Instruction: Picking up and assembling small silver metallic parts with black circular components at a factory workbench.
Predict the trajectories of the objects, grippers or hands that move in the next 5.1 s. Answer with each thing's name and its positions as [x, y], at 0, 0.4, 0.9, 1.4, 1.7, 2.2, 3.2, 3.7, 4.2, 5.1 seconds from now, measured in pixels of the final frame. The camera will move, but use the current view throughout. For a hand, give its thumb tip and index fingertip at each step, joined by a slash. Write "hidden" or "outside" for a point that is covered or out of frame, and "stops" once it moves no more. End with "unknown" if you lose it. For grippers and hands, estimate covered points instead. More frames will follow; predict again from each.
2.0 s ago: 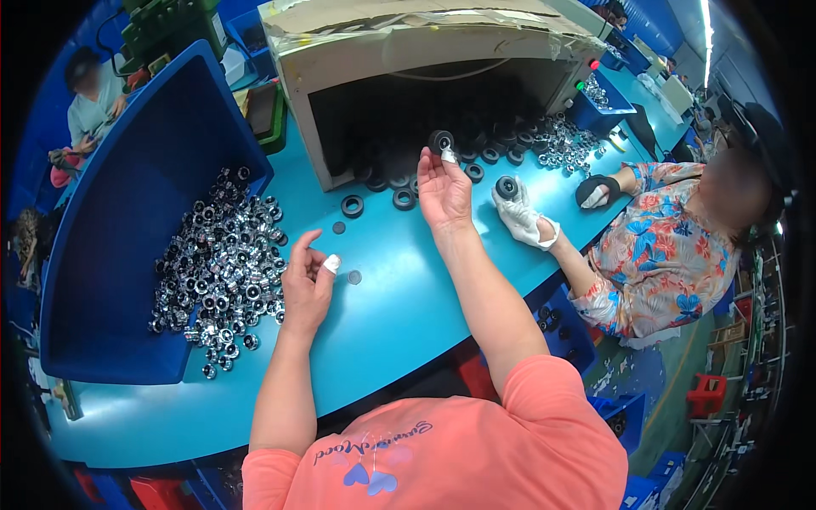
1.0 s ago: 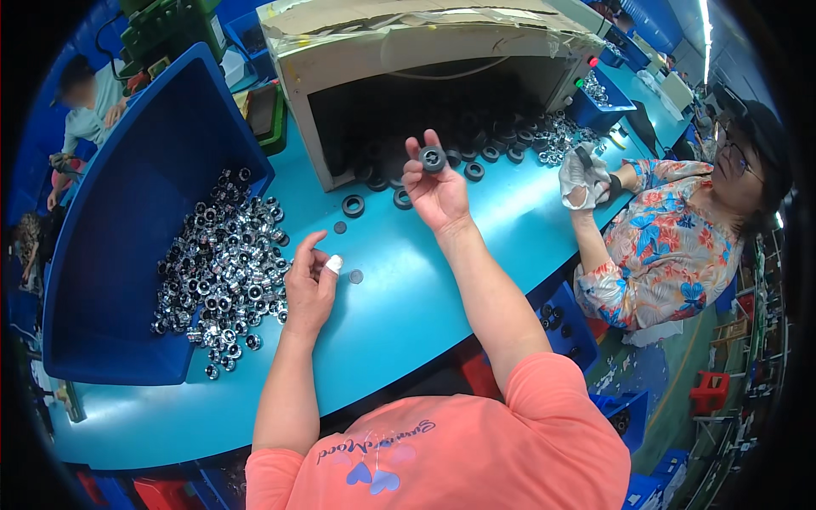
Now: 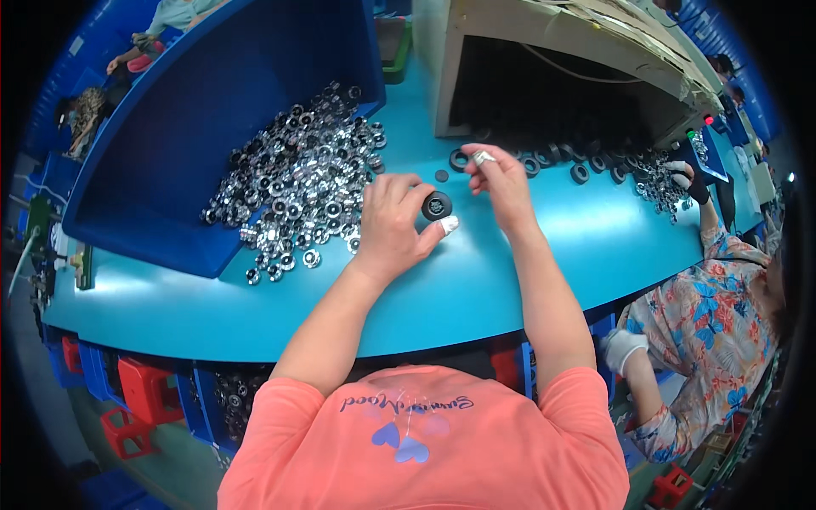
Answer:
black toy wheel with silver hub: [436, 205] [300, 301] [279, 319] [283, 316] [280, 315] [275, 320] [276, 316] [280, 316] [233, 313] [230, 312]
black rubber tire: [459, 159] [459, 159] [459, 159] [459, 159] [459, 159] [459, 159] [459, 159] [459, 159] [465, 158] [346, 249]
left hand: [442, 224]/[432, 194] [317, 309]/[298, 281] [275, 320]/[270, 304] [277, 318]/[279, 306] [277, 319]/[279, 305] [281, 326]/[277, 306] [275, 324]/[271, 307] [290, 325]/[283, 305] [247, 316]/[236, 299] [351, 269]/[344, 229]
right hand: [481, 160]/[464, 151] [466, 169]/[453, 162] [337, 303]/[323, 289] [309, 315]/[299, 297] [303, 315]/[292, 292] [296, 308]/[288, 304] [308, 311]/[291, 297] [354, 285]/[340, 268] [465, 177]/[475, 150] [360, 267]/[348, 217]

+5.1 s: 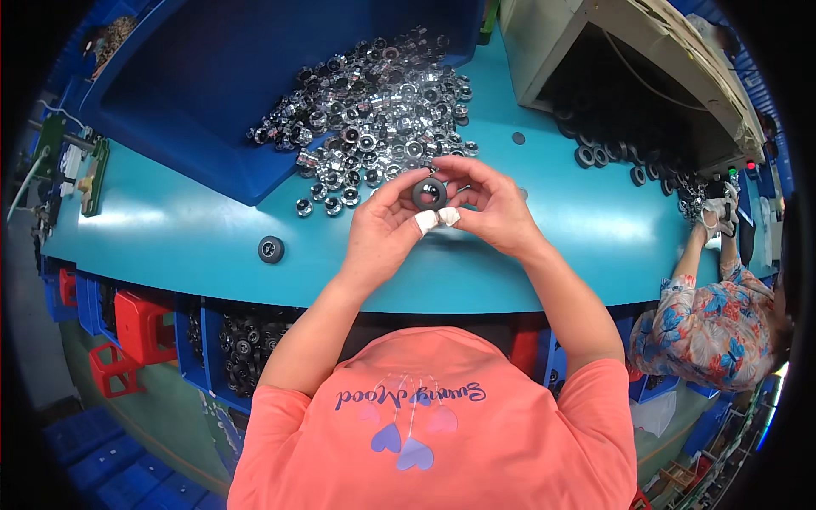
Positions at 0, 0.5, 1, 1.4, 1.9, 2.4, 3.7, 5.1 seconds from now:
black rubber tire: [430, 194] [417, 197] [396, 197] [400, 197] [393, 196] [392, 195] [417, 208] [410, 198]
silver wheel hub: hidden hidden [433, 190] [439, 196] [442, 189] [448, 189] [441, 206] [444, 196]
left hand: [431, 217]/[429, 173] [420, 201]/[424, 182] [367, 178]/[419, 189] [367, 177]/[420, 188] [368, 182]/[415, 185] [364, 180]/[413, 185] [441, 232]/[421, 189] [409, 211]/[418, 176]
right hand: [441, 217]/[436, 161] [437, 215]/[428, 173] [441, 210]/[439, 182] [441, 208]/[441, 188] [453, 202]/[438, 176] [460, 200]/[440, 176] [452, 213]/[430, 194] [456, 209]/[438, 183]

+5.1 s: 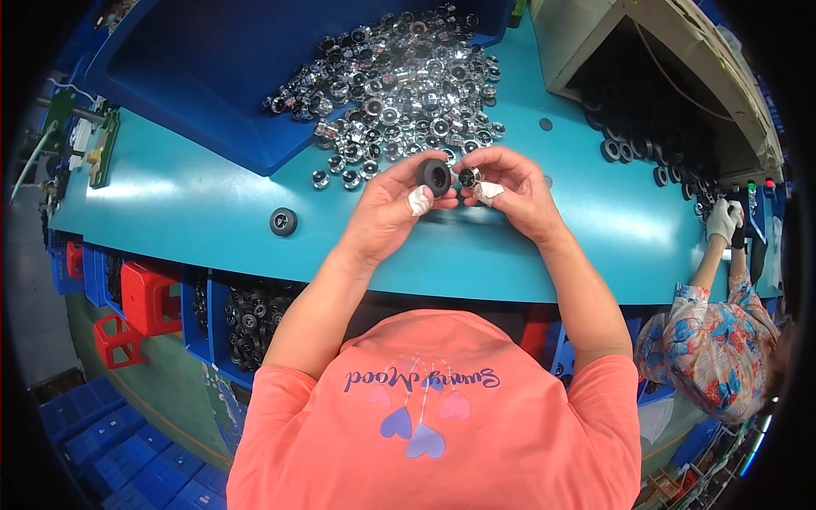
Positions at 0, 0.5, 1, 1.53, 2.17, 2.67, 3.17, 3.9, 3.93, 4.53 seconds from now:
black rubber tire: [433, 177] [441, 179] [492, 164] hidden hidden hidden hidden hidden hidden hidden
silver wheel hub: [469, 177] [458, 189] [511, 177] hidden hidden hidden hidden hidden hidden hidden
left hand: [432, 190]/[443, 155] [441, 195]/[440, 169] [435, 197]/[435, 190] [519, 240]/[522, 232] [518, 248]/[521, 243] [522, 247]/[527, 243] [521, 247]/[527, 242] [501, 224]/[506, 218] [501, 223]/[505, 217] [488, 180]/[492, 166]
right hand: [481, 192]/[464, 164] [452, 211]/[451, 187] [504, 186]/[507, 171] [612, 64]/[611, 61] [584, 8]/[585, 2] [580, 3]/outside outside [579, 37]/[576, 34] [582, 42]/[579, 37] [567, 98]/[570, 87]

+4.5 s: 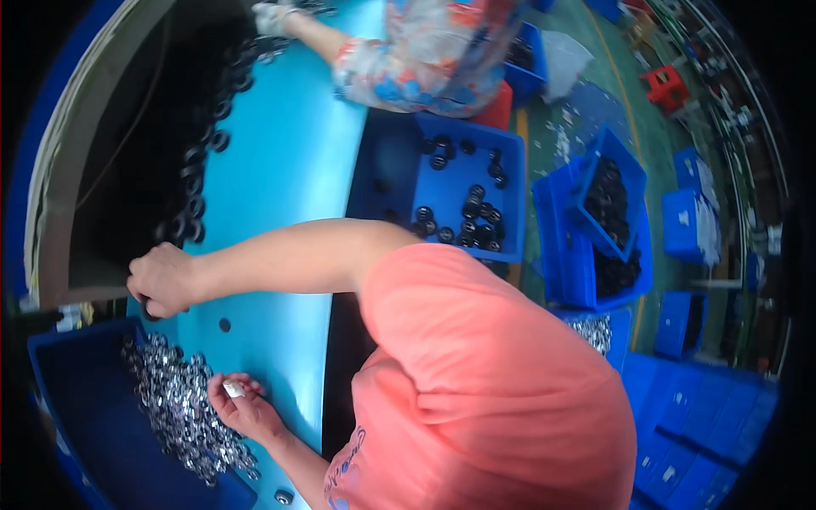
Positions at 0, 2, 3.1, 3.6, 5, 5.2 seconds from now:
silver wheel hub: hidden [195, 358] [197, 360] [194, 364] [198, 385] [197, 387]
black rubber tire: [150, 310] [210, 392] [204, 394] stops
left hand: [228, 384]/[220, 373] [223, 380]/[196, 383] [197, 410]/[195, 377] [194, 413]/[193, 376] [197, 411]/[188, 385] [199, 410]/[189, 384]
right hand: [157, 305]/[149, 299] [200, 359]/[186, 360] [204, 362]/[187, 362] [201, 364]/[183, 362] [208, 393]/[191, 376] [208, 393]/[192, 379]

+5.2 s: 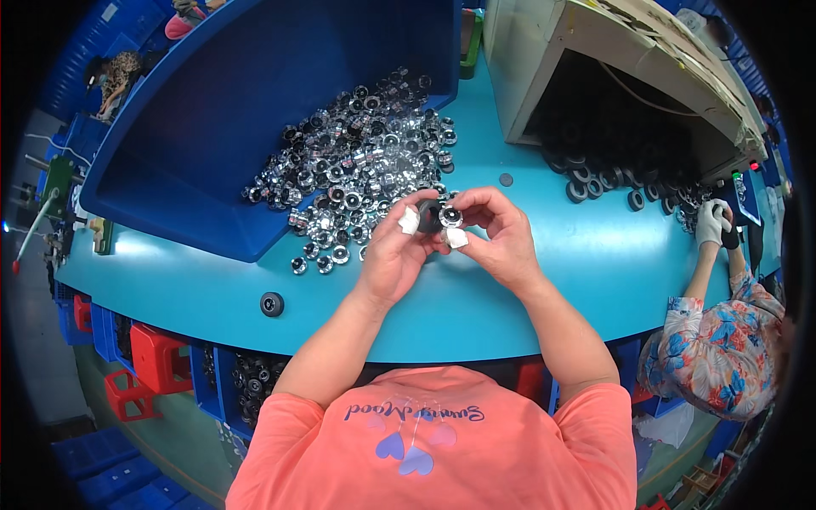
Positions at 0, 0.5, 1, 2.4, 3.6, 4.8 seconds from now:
silver wheel hub: [450, 217] [439, 217] [428, 221] [427, 223] hidden [436, 223]
left hand: [413, 215]/[433, 193] [417, 216]/[440, 196] [423, 217]/[433, 201] [429, 222]/[433, 198] [438, 240]/[439, 195] [440, 228]/[439, 205]
right hand: [450, 235]/[457, 207] [453, 235]/[450, 217] [444, 234]/[445, 205] [443, 238]/[440, 214] [443, 229]/[441, 210] [457, 215]/[449, 204]

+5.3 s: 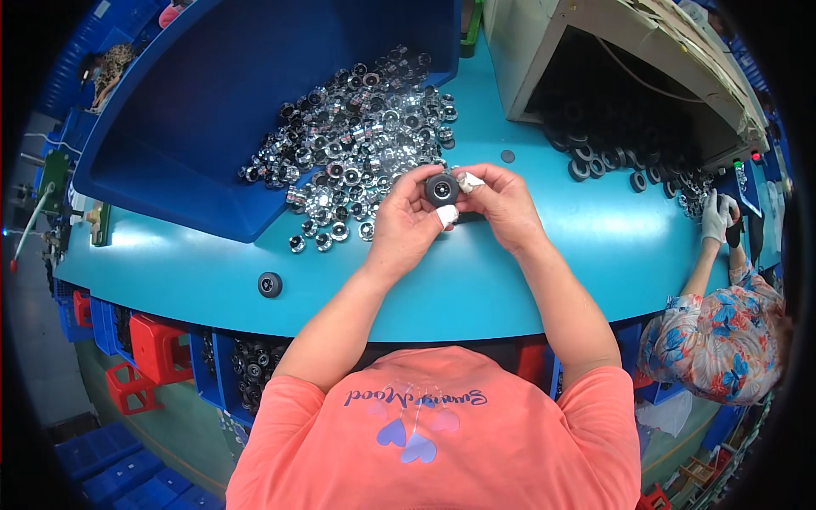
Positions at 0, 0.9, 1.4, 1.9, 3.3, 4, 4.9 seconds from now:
black toy wheel with silver hub: [269, 284] [269, 284] [269, 284] [269, 284] [266, 296] [264, 307] [381, 284]
silver wheel hub: [441, 190] [440, 193] [442, 191] [440, 196] [276, 272] [276, 281] [405, 263]
black rubber tire: [441, 190] [440, 193] [442, 191] [439, 196] [277, 273] [277, 283] [405, 263]
left hand: [451, 211]/[442, 172] [416, 187]/[454, 190] [418, 188]/[456, 196] [414, 186]/[452, 193] [293, 281]/[269, 267] [292, 294]/[269, 272] [408, 283]/[399, 251]
right hand: [461, 180]/[452, 176] [453, 214]/[442, 171] [446, 216]/[437, 170] [441, 223]/[431, 178] [455, 210]/[440, 185] [452, 214]/[437, 193] [430, 256]/[421, 246]

